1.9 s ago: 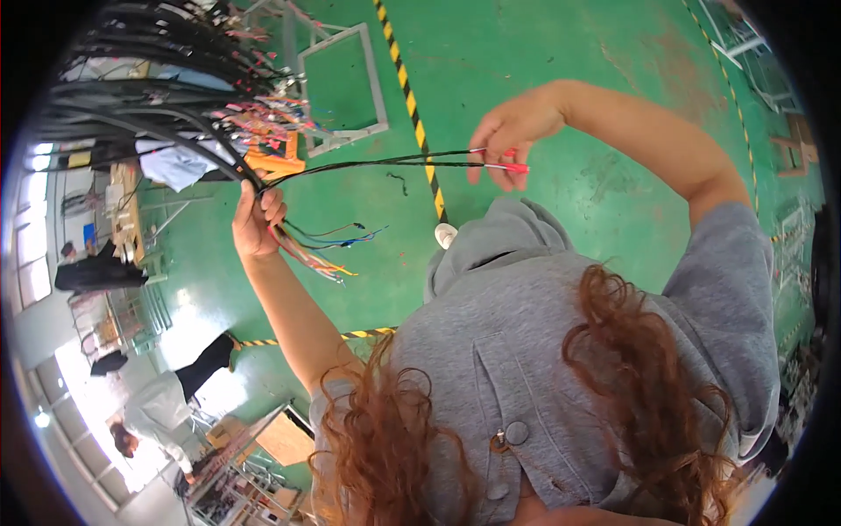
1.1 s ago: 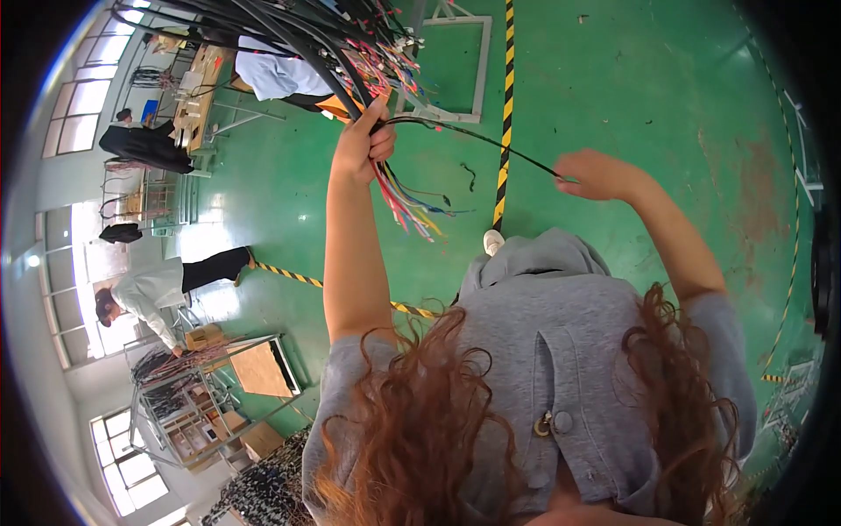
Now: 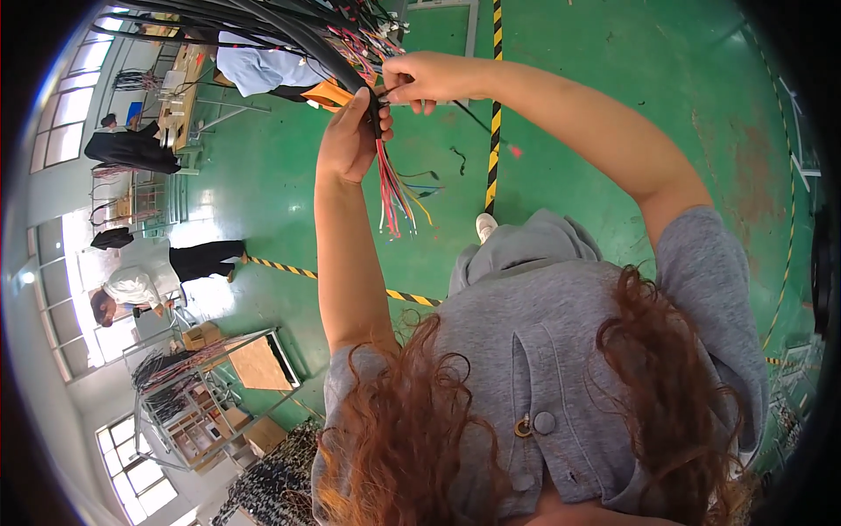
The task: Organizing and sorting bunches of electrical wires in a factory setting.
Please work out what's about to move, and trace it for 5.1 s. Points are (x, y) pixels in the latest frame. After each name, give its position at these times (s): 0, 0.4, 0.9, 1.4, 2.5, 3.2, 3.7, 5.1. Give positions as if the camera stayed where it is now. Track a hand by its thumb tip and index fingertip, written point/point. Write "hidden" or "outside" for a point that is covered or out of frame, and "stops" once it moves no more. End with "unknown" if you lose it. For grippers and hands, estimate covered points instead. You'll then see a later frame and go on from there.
black cable harness with colored wire ends: (369, 103) (368, 108) (364, 110) (358, 114) (341, 119) (354, 111) (360, 109) (330, 126)
left hand: (361, 90)/(386, 91) (372, 92)/(380, 92) (365, 99)/(372, 96) (356, 109)/(362, 106) (348, 113)/(356, 109) (363, 93)/(364, 103) (361, 80)/(362, 103) (337, 99)/(336, 119)
right hand: (386, 97)/(400, 95) (429, 106)/(445, 100) (525, 141)/(534, 152) (541, 144)/(539, 149) (536, 133)/(521, 133) (574, 132)/(587, 134) (567, 155)/(587, 160) (520, 153)/(518, 176)

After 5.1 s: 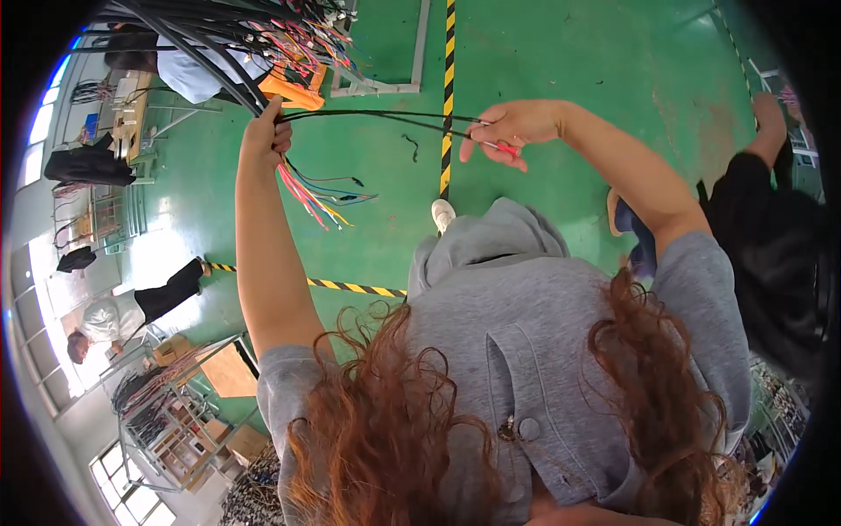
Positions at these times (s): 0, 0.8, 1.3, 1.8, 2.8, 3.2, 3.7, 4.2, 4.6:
black cable harness with colored wire ends: (269, 122) (281, 112) (300, 109) (312, 64) (342, 132) (341, 134) (365, 115) (344, 116) (347, 112)
left hand: (279, 93)/(278, 115) (290, 89)/(290, 101) (313, 90)/(317, 99) (311, 73)/(305, 82) (354, 120)/(380, 133) (350, 119)/(379, 118) (378, 96)/(396, 121) (358, 98)/(362, 121) (354, 96)/(359, 118)
right hand: (475, 139)/(473, 163) (510, 143)/(519, 132) (525, 138)/(535, 144) (494, 213)/(508, 208) (549, 112)/(553, 105) (403, 183)/(401, 175) (394, 159)/(400, 169) (458, 168)/(471, 173) (495, 170)/(491, 191)

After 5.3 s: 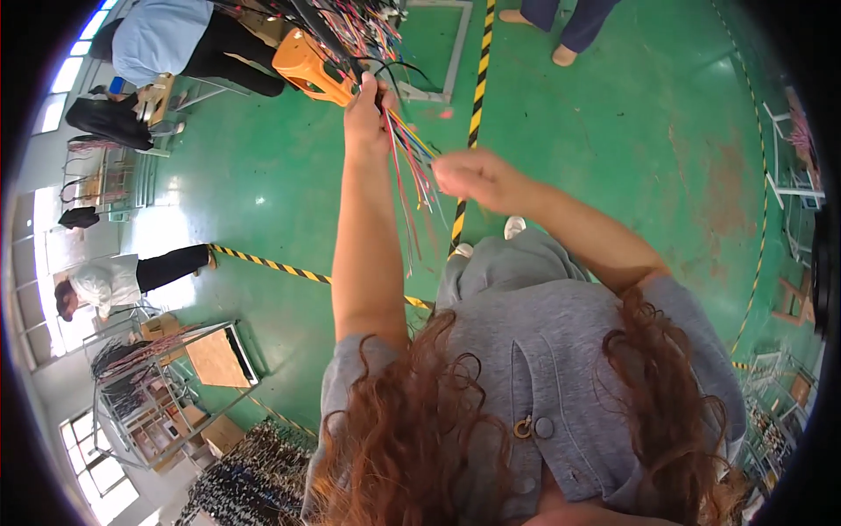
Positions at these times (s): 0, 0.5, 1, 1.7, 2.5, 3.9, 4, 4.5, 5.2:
black cable harness with colored wire ends: (367, 84) (373, 88) (382, 102) hidden hidden (418, 114) (420, 117) (418, 117) (385, 110)
black cable harness with colored wire ends: hidden hidden hidden (419, 63) (416, 66) (440, 56) (442, 54) hidden hidden
left hand: (367, 76)/(384, 90) (376, 70)/(383, 78) (385, 89)/(396, 109) (497, 182)/(501, 194) (474, 165)/(484, 169) (423, 122)/(435, 127) (425, 125)/(437, 131) (426, 125)/(436, 135) (388, 110)/(398, 118)
right hand: (442, 187)/(463, 196) (433, 214)/(461, 215) (533, 186)/(529, 202) (506, 233)/(505, 245) (493, 201)/(493, 221) (484, 114)/(485, 135) (486, 113)/(484, 133) (448, 171)/(453, 185) (485, 188)/(472, 209)

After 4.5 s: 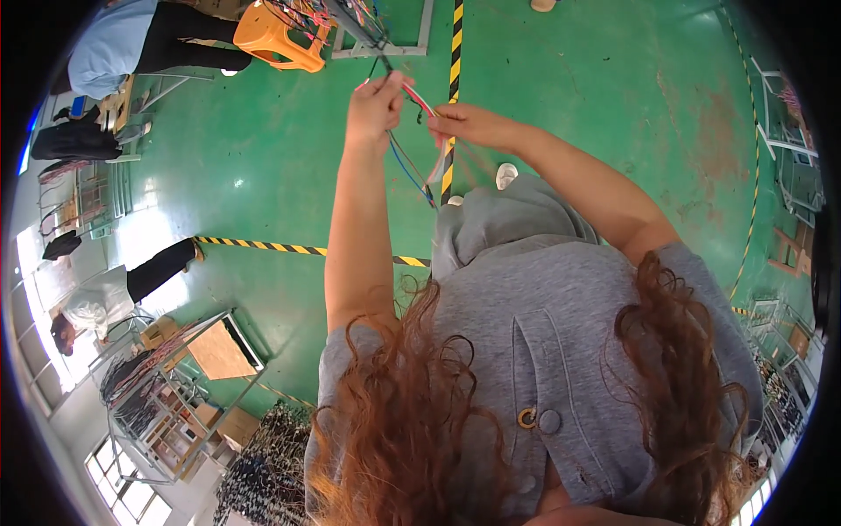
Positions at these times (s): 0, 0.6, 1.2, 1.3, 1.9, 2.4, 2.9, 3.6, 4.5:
black cable harness with colored wire ends: (388, 68) (350, 65) (353, 66) (351, 67) (375, 46) (367, 30) (385, 23) (474, 15) (444, 38)
left hand: (398, 76)/(411, 86) (355, 66)/(366, 73) (359, 67)/(369, 75) (358, 67)/(368, 75) (322, 19)/(340, 14) outside outside outside (523, 142)/(525, 153)
right hand: (428, 123)/(435, 138) (471, 138)/(459, 162) (462, 150)/(453, 147) (461, 160)/(452, 149) (410, 189)/(410, 204) (516, 248)/(491, 231) (525, 262)/(517, 247) (581, 202)/(559, 206) (529, 179)/(526, 194)

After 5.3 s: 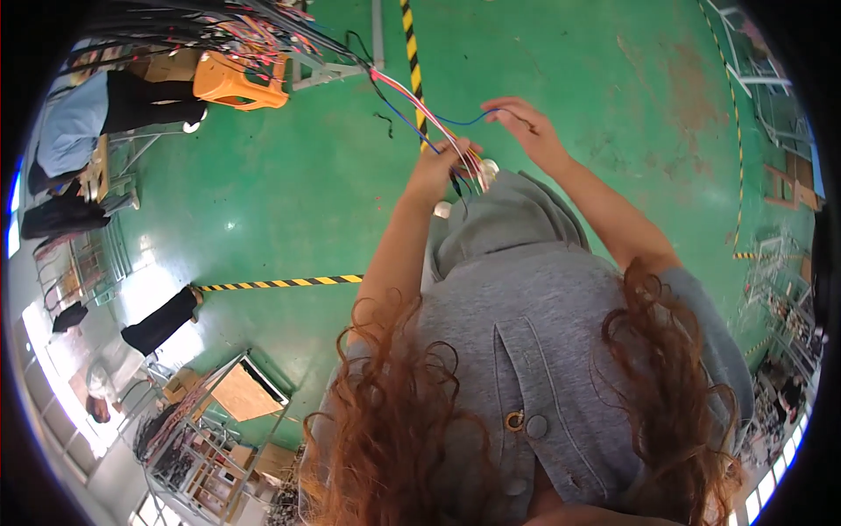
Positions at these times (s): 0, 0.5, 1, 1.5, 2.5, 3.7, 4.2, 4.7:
black cable harness with colored wire ends: (367, 67) (384, 57) (223, 34) (263, 80) (251, 108) (269, 109) (359, 140) (387, 110)
left hand: (464, 140)/(475, 150) outside (150, 24)/(161, 20) (177, 56)/(207, 43) (242, 87)/(240, 98) (246, 76)/(259, 94) (378, 149)/(392, 157) (470, 200)/(475, 212)
right hand: (497, 120)/(490, 129) (451, 118)/(462, 120) (334, 86)/(361, 98) (355, 124)/(371, 127) (294, 175)/(312, 198) (347, 155)/(363, 186) (504, 168)/(482, 172) (503, 243)/(495, 251)

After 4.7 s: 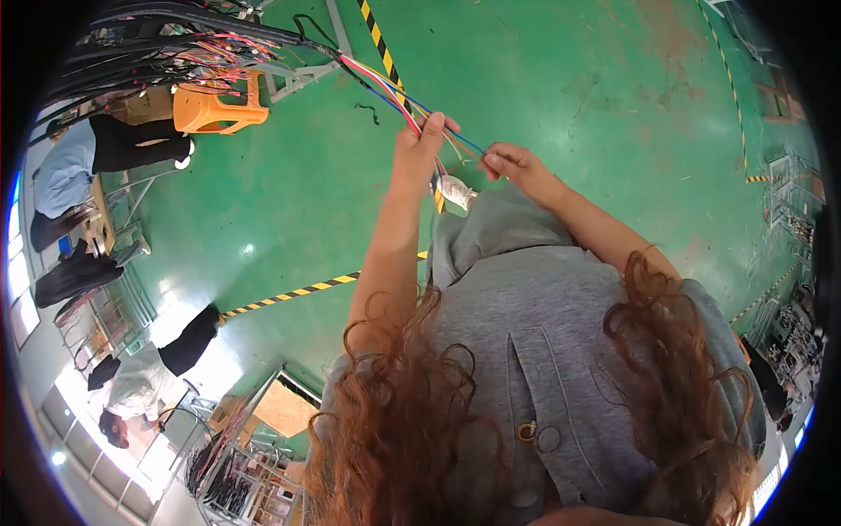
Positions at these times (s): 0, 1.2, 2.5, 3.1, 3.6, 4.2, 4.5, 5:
black cable harness with colored wire ends: (334, 54) (281, 44) (291, 29) (277, 64) (115, 142) (165, 94) (169, 55) (137, 69)
left hand: (435, 111)/(447, 127) (438, 86)/(461, 100) (422, 109)/(399, 109) (402, 125)/(407, 149) (149, 244)/(238, 231) (197, 158)/(193, 156) (183, 110)/(192, 116) (156, 118)/(182, 122)
right hand: (486, 154)/(482, 167) (470, 99)/(480, 99) (487, 137)/(491, 130) (190, 18)/(198, 41) (75, 93)/(79, 105) (111, 51)/(114, 64) (121, 45)/(126, 43) (99, 68)/(105, 63)

